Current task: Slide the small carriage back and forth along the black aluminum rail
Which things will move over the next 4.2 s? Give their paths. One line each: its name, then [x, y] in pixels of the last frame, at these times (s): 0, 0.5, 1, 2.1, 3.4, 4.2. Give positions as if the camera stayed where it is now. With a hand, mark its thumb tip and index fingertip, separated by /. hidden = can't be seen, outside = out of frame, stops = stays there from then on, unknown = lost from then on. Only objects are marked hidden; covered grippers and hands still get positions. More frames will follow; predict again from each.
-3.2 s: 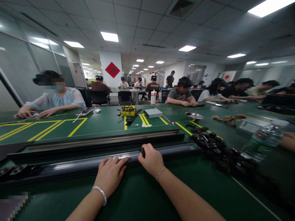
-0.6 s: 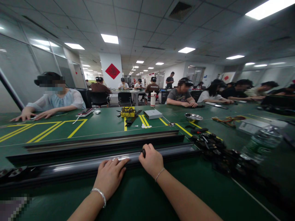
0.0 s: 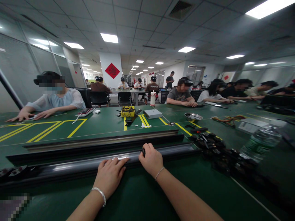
right hand: [143, 153]/[144, 151] [145, 156]/[142, 148] [146, 155]/[141, 149] [147, 156]/[142, 148] stops

